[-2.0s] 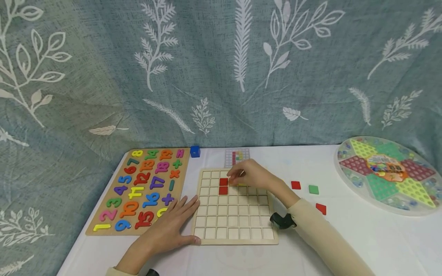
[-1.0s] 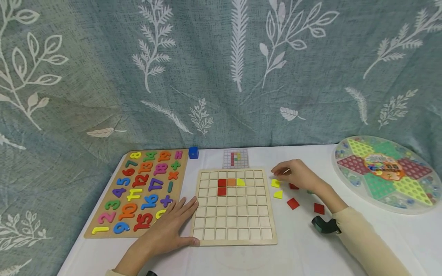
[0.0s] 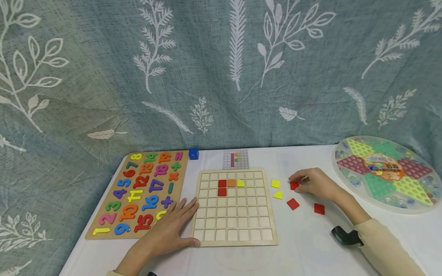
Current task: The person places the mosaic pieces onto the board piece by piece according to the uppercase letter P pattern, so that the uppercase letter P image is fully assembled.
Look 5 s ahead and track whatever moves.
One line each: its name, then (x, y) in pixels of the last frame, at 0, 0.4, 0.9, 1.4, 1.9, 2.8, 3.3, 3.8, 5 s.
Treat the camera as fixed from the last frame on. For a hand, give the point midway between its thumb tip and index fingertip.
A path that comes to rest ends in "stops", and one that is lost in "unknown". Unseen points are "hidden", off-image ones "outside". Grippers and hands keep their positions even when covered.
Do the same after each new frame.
red square tile: (294, 186) (295, 186) (296, 188) (287, 184) (267, 184) (235, 195) (223, 199) stops
right hand: (281, 184) (281, 185) (281, 186) (273, 180) (256, 181) (223, 190) (210, 194) (209, 198) (224, 187)

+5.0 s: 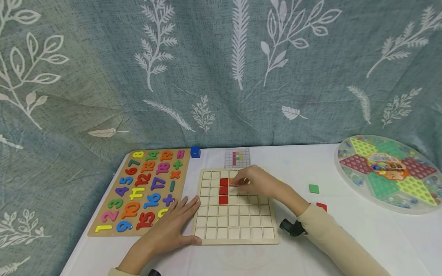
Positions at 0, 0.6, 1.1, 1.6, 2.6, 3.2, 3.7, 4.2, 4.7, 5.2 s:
red square tile: (295, 203) (295, 203) (295, 203) (294, 206) (291, 202) (279, 200) (265, 200) (245, 204) (225, 210) (222, 210)
right hand: (226, 186) (260, 180) (277, 189) (281, 202) (278, 195) (267, 192) (253, 193) (234, 198) (214, 204) (212, 204)

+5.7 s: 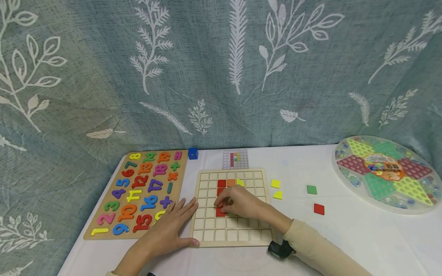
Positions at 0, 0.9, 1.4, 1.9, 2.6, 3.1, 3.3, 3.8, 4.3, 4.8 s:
red square tile: (319, 209) (319, 209) (319, 209) (319, 209) (317, 208) (315, 206) (315, 206) (303, 203) (283, 203) (267, 203)
right hand: (210, 207) (225, 199) (255, 192) (292, 195) (300, 205) (300, 201) (300, 199) (290, 195) (270, 196) (253, 196)

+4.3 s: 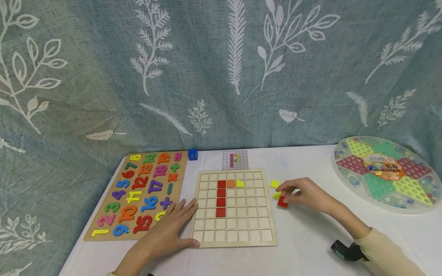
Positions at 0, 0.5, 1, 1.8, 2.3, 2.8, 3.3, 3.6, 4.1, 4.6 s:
red square tile: (282, 202) (267, 202) (252, 203) (230, 210) (220, 219) (220, 223) stops
right hand: (270, 195) (253, 196) (240, 196) (219, 203) (208, 211) (208, 215) (207, 216) (207, 217) (209, 214) (228, 199)

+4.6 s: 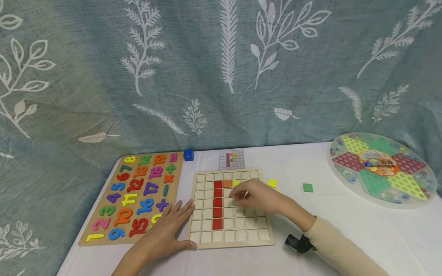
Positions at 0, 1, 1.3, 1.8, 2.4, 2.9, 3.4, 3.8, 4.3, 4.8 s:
green square tile: (308, 187) (308, 187) (308, 187) (307, 188) (307, 188) (297, 188) (276, 189) (258, 194) (243, 195) (230, 198)
right hand: (224, 199) (271, 182) (286, 180) (294, 186) (293, 183) (284, 182) (266, 182) (248, 187) (232, 190) (219, 192)

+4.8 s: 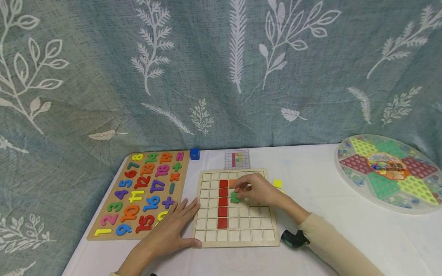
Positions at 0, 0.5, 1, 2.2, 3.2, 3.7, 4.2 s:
right hand: (225, 191) (222, 195) (222, 196) (257, 186) (267, 195) (268, 193) (263, 187)

